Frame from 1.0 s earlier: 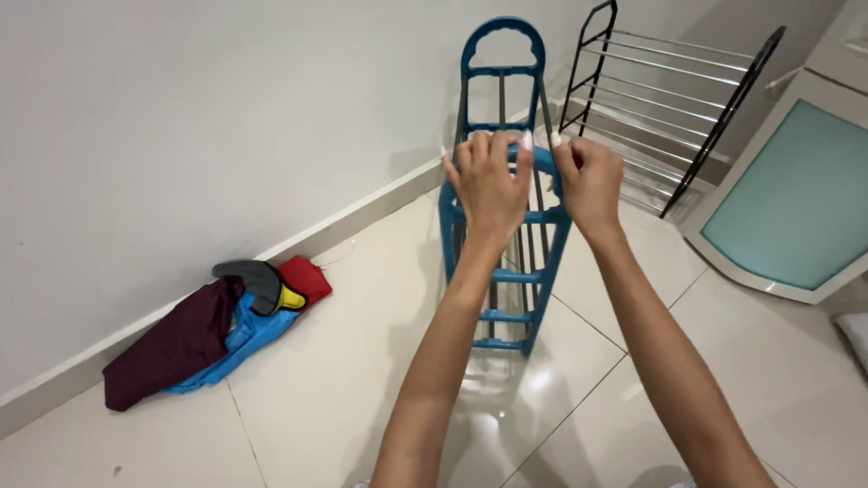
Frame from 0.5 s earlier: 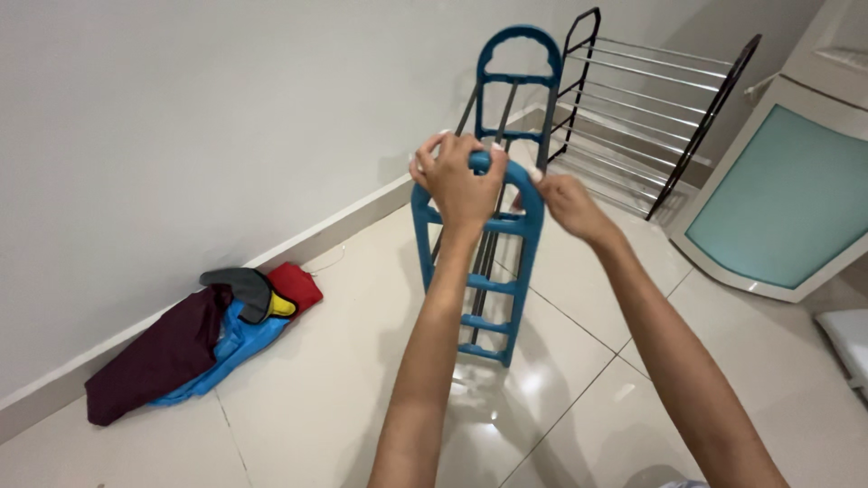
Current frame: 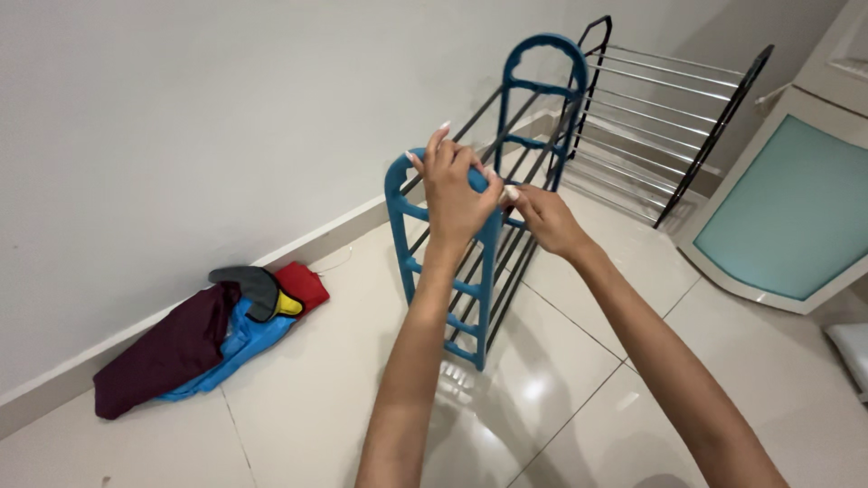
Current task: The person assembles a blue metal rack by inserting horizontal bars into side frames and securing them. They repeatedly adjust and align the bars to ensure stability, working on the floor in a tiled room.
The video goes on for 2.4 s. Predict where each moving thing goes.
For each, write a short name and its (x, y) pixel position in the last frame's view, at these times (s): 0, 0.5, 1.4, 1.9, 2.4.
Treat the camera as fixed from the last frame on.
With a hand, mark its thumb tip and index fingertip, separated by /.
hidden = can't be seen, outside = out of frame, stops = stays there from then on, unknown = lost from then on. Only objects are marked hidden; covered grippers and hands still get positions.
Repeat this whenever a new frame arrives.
blue shoe rack with dark bars: (491, 203) (497, 215) (523, 231) (516, 238) (513, 237)
left hand: (492, 176)/(480, 173) (453, 177)/(446, 174) (437, 203)/(419, 204) (425, 203)/(413, 207) (430, 223)/(451, 204)
right hand: (512, 194)/(508, 206) (504, 213)/(521, 200) (470, 225)/(476, 216) (553, 229)/(560, 220) (589, 223)/(569, 214)

